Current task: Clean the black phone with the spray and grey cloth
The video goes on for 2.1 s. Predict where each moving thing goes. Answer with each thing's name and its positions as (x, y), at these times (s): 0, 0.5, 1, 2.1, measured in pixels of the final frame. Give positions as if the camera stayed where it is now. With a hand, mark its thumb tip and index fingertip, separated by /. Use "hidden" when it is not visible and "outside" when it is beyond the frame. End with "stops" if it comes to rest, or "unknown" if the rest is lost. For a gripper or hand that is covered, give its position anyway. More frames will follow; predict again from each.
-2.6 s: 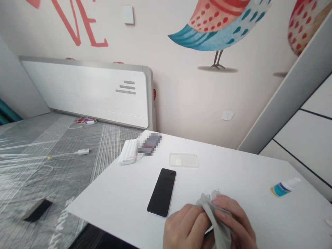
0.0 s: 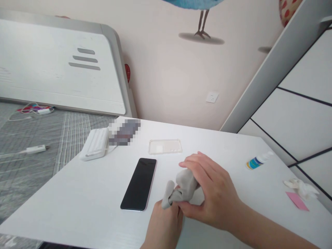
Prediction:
grey cloth: (183, 185) (178, 196) (180, 190) (181, 192)
right hand: (177, 202)/(178, 175) (181, 203)/(176, 190) (177, 202)/(174, 175) (178, 200)/(173, 173)

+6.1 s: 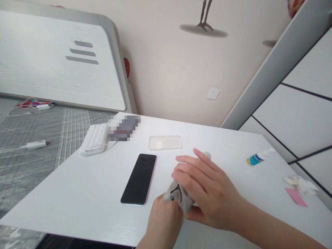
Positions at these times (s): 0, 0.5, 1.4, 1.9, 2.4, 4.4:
grey cloth: (182, 194) (180, 193) (187, 166) (155, 212) (161, 209) (171, 204)
black phone with silver edge: hidden hidden (182, 187) hidden hidden (184, 179)
right hand: (180, 202)/(173, 180) (184, 199)/(174, 193) (196, 163)/(192, 166) outside/(157, 197) (172, 238)/(159, 187) (174, 200)/(164, 190)

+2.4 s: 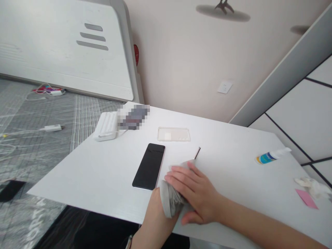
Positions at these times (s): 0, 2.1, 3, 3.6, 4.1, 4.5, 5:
grey cloth: (172, 195) (181, 192) (186, 178) (181, 193) (178, 195) (179, 193) (185, 182)
right hand: (183, 221)/(170, 175) (185, 188)/(174, 178) (191, 173)/(183, 170) (186, 183)/(176, 176) (183, 197)/(172, 181) (185, 193)/(176, 181) (187, 180)/(180, 175)

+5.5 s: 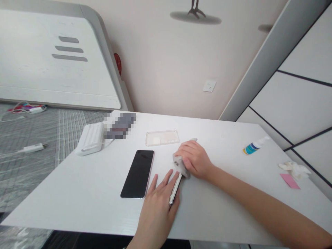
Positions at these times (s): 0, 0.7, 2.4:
grey cloth: (181, 165) (170, 195) (165, 203)
black phone with silver edge: (179, 179) (183, 173) (184, 172)
left hand: (173, 191)/(181, 181) (174, 192)/(183, 188) (173, 191)/(182, 190)
right hand: (179, 166)/(172, 166) (174, 188)/(165, 179) (167, 207)/(157, 188)

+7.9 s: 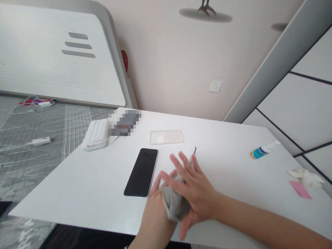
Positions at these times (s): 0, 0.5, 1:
grey cloth: (175, 199) (175, 200) (180, 184)
right hand: (177, 234)/(164, 169) (177, 234)/(163, 171) (179, 214)/(169, 158)

